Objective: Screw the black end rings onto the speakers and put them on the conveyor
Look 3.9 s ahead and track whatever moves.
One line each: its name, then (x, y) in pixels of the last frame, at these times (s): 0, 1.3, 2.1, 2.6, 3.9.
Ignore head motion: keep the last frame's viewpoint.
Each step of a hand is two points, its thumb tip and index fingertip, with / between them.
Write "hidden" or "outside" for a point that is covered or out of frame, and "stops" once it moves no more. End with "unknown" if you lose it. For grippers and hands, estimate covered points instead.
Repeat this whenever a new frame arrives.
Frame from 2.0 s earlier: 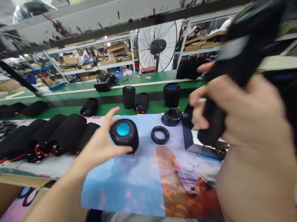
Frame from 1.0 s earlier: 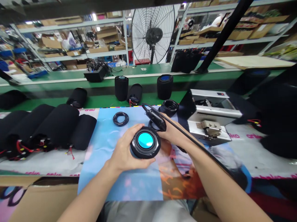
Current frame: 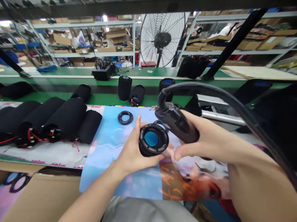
black electric screwdriver: (180, 125) (170, 133) (165, 133) (161, 130) outside
black cylindrical speaker: (153, 141) (150, 141) (149, 140) (150, 141) (202, 147)
black plastic end ring: (154, 139) (150, 139) (149, 138) (150, 140) (207, 146)
left hand: (163, 158)/(140, 112) (164, 164)/(138, 111) (166, 163)/(150, 121) (166, 163)/(147, 124) (220, 166)/(203, 130)
right hand: (164, 152)/(158, 121) (155, 151)/(159, 127) (155, 149)/(154, 128) (160, 151)/(149, 127) outside/(273, 101)

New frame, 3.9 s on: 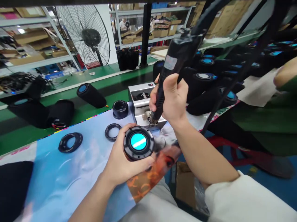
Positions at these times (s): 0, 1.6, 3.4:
black electric screwdriver: (169, 74) (220, 55) (129, 53)
left hand: (154, 155)/(137, 126) (154, 157)/(137, 126) (155, 158)/(127, 122)

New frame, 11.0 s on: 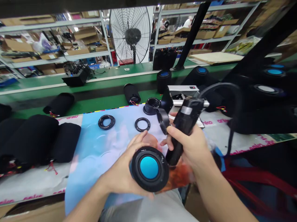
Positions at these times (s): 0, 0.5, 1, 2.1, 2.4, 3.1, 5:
black electric screwdriver: (183, 126) (161, 135) (175, 128) (173, 137) (168, 136) outside outside
black cylindrical speaker: (149, 168) (151, 146) (154, 142) (153, 144) (152, 145) (159, 137) (173, 136)
black plastic end ring: (162, 121) (152, 143) (154, 140) (153, 143) (152, 144) (159, 135) (174, 135)
left hand: (159, 208)/(150, 143) (161, 158)/(142, 126) (160, 157)/(140, 121) (165, 163)/(149, 126) (170, 168)/(148, 125) (170, 146)/(157, 121) (186, 148)/(171, 121)
right hand: (165, 128)/(171, 116) (156, 147)/(158, 129) (161, 154)/(155, 123) (158, 154)/(155, 127) (161, 155)/(150, 129) outside/(260, 74) outside/(256, 66)

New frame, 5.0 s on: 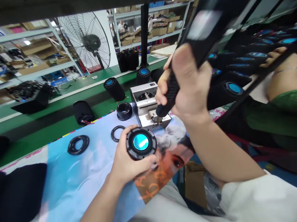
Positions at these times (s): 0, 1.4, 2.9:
black cylindrical speaker: (141, 144) (146, 141) (144, 135)
left hand: (154, 153)/(136, 128) (159, 155)/(143, 132) (158, 162)/(136, 125)

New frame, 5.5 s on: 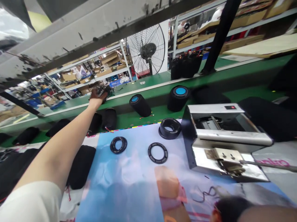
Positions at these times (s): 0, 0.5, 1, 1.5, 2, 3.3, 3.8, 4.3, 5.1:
black electric screwdriver: hidden hidden (219, 115) (165, 147) (157, 149) (158, 160) (155, 193) (163, 187) (162, 180)
black cylindrical speaker: (140, 105) (132, 104) (122, 184) (128, 190) (129, 190) (119, 192) (144, 186) (138, 190) (138, 187)
black plastic end ring: (158, 153) (158, 153) (158, 153) (158, 153) (156, 153) (157, 165) (143, 184) (140, 185) (139, 185)
left hand: (111, 92)/(108, 90) (137, 100)/(118, 83) (140, 209)/(116, 154) (141, 209)/(122, 167) (143, 216)/(120, 157) (138, 212)/(110, 166) (167, 219)/(139, 172) outside/(136, 157) outside/(138, 159)

